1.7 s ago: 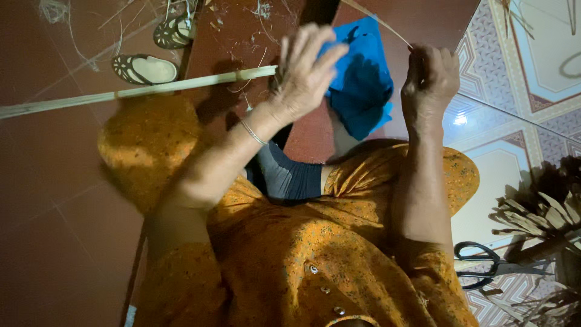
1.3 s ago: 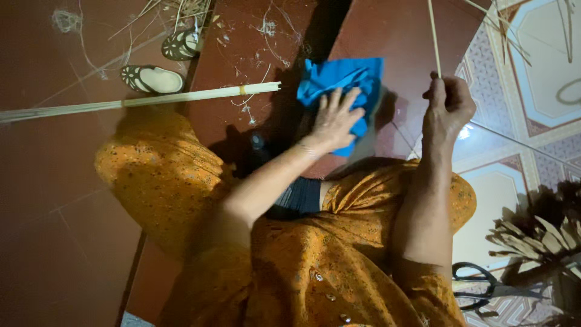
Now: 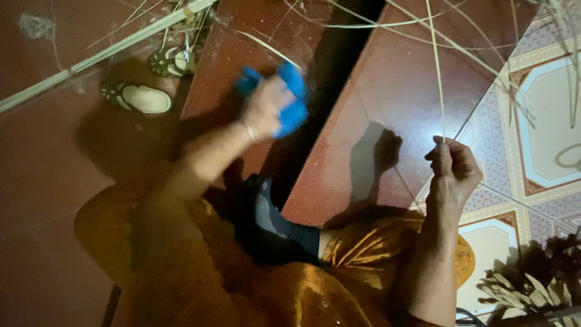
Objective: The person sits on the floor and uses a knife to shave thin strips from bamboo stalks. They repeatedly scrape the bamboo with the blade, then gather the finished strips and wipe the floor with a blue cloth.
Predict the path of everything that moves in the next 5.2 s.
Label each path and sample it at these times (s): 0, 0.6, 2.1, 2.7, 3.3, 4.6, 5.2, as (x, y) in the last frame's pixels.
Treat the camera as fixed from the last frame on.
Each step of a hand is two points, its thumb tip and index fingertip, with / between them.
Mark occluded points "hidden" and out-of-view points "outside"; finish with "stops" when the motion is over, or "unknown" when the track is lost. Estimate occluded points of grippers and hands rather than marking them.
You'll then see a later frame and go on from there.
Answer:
blue cloth: (281, 98) (217, 41) (284, 146) stops
bunch of loose bamboo strips: (390, 20) (390, 20) hidden (506, 113) (484, 122) (466, 263) outside
tied bundle of bamboo strips: (104, 55) (109, 86) stops
single thin bamboo strip: (437, 68) (427, 60) (389, 106) hidden hidden hidden hidden
left hand: (282, 114)/(289, 101) (238, 62)/(239, 40) unknown
right hand: (440, 142)/(437, 139) (433, 144)/(431, 140) (428, 134)/(427, 127) (446, 132)/(430, 132) (439, 134)/(432, 135) outside outside

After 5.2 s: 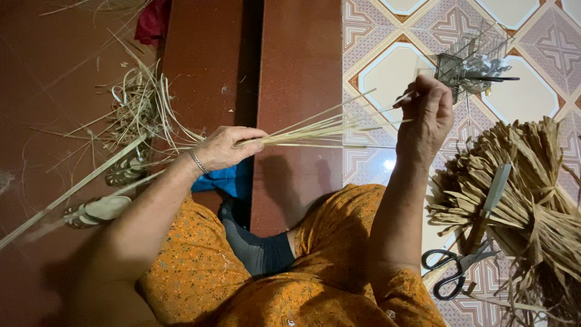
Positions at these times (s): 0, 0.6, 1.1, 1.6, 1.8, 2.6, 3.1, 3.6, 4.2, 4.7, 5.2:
bunch of loose bamboo strips: (263, 141) (264, 143) (266, 142) (262, 130) (263, 125) (265, 127) (266, 126) (257, 139) (262, 133) (255, 132) (260, 129)
left hand: (261, 147)/(264, 137) (264, 150)/(268, 143) (264, 149)/(260, 152) (263, 134)/(261, 138) (262, 134)/(259, 139) (264, 134)/(264, 138) (261, 133)/(265, 136) (255, 140)/(255, 144) (256, 140)/(258, 142) (255, 135)/(257, 135) (257, 135)/(259, 133)
right hand: (438, 90)/(422, 81) (411, 100)/(392, 87) (397, 98)/(388, 94) (368, 97)/(360, 90) (318, 111)/(316, 112) (283, 124)/(284, 121) (309, 108)/(305, 109) (370, 92)/(363, 78) (349, 101)/(352, 96) (359, 101)/(362, 94) (294, 117)/(301, 115)

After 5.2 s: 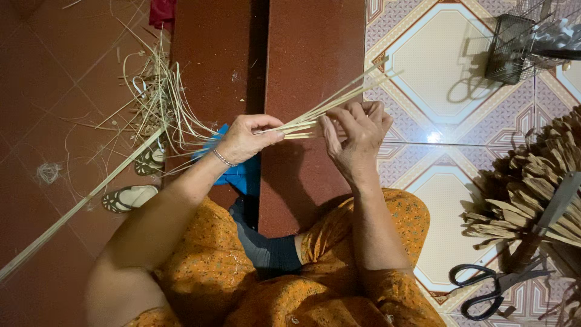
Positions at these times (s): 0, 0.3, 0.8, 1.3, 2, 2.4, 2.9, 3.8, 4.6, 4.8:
bunch of loose bamboo strips: (283, 130) (284, 131) (283, 131) (285, 133) (284, 138) (288, 145) (283, 132) (287, 121) (265, 110) (269, 108)
left hand: (281, 135)/(285, 131) (282, 135)/(286, 133) (282, 135)/(286, 135) (283, 136)/(286, 135) (280, 139)/(286, 140) (284, 146)/(289, 143) (281, 135)/(284, 136) (288, 126)/(291, 118) (265, 115)/(266, 116) (270, 113)/(270, 115)
right hand: (321, 118)/(330, 116) (350, 108)/(349, 113) (385, 106)/(395, 101) (343, 113)/(350, 114) (466, 110)/(453, 77) (402, 103)/(380, 76) (428, 97)/(404, 65) (311, 117)/(316, 122) (452, 103)/(446, 120) (338, 146)/(336, 136)

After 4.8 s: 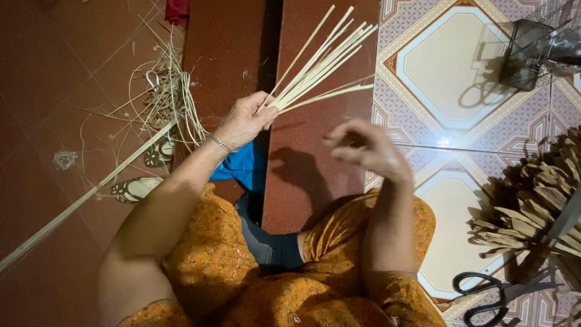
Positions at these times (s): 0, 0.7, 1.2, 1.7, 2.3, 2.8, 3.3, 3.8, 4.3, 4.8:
bunch of loose bamboo strips: (276, 105) (272, 115) (258, 102) (272, 110) (274, 115) (282, 121) (266, 113) (279, 129) (268, 90) (324, 36)
left hand: (277, 110)/(277, 112) (271, 119)/(272, 123) (256, 107)/(256, 109) (269, 115)/(267, 118) (272, 119)/(270, 124) (279, 126)/(280, 131) (285, 123)/(273, 123) (287, 145)/(276, 125) (212, 93)/(221, 90) (146, 101)/(150, 96)
right hand: (343, 145)/(343, 135) (388, 96)/(384, 95) (435, 113)/(436, 101) (355, 102)/(362, 90) (365, 99)/(363, 96) (378, 94)/(374, 94) (328, 121)/(334, 98) (290, 128)/(283, 122) (435, 87)/(424, 88) (458, 92)/(447, 102)

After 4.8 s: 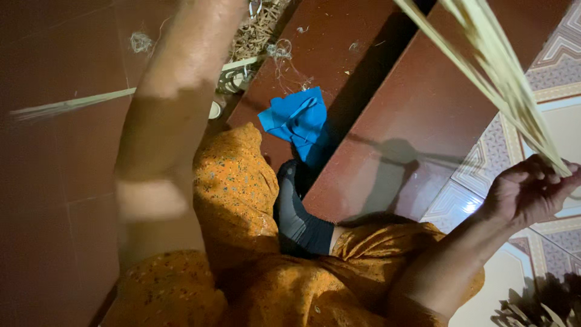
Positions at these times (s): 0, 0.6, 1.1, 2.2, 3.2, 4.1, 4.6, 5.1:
bunch of loose bamboo strips: (486, 55) (401, 47) (427, 50) (389, 83) (419, 103) (397, 120) (371, 110) (363, 118)
left hand: (258, 32)/(264, 29) (216, 30)/outside (253, 56)/(246, 19) (319, 35)/(321, 27) (351, 126)/(357, 133) (339, 107)/(338, 108) (352, 112)/(348, 109) (359, 117)/(353, 116)
right hand: (580, 175)/(562, 179) outside/(564, 177) (574, 166)/(554, 157) (517, 131)/(502, 127) (547, 148)/(528, 141) (543, 150)/(512, 135) (469, 139)/(483, 130) (491, 140)/(480, 150)

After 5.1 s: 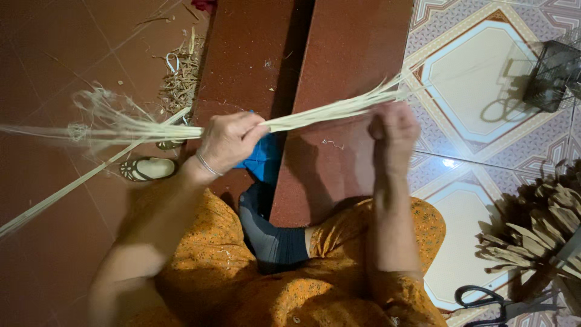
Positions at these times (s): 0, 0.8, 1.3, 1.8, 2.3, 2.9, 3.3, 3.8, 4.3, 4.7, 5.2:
blue cloth: (261, 158) (261, 158) (261, 158) (261, 158) (261, 158) (261, 158) (261, 158) (261, 158) (246, 138) (244, 137) (157, 113)
bunch of loose bamboo strips: (272, 124) (281, 112) (274, 103) (274, 110) (279, 99) (273, 105) (254, 115) (272, 124) (335, 69) (379, 62) (399, 69)
left hand: (268, 126)/(263, 126) (261, 119)/(260, 122) (247, 115)/(249, 119) (241, 120)/(241, 123) (241, 116)/(241, 119) (246, 116)/(248, 117) (253, 117)/(252, 118) (285, 126)/(279, 111) (259, 164)/(264, 143) (250, 150)/(253, 142) (136, 94)/(117, 87)
right hand: (385, 108)/(381, 119) (372, 109)/(375, 98) (425, 110)/(407, 122) (422, 98)/(414, 97) (427, 101)/(416, 104) (452, 104)/(495, 98) (391, 126)/(443, 100) (320, 138)/(319, 118) (370, 101)/(366, 98) (394, 102)/(385, 105) (414, 101)/(403, 102)

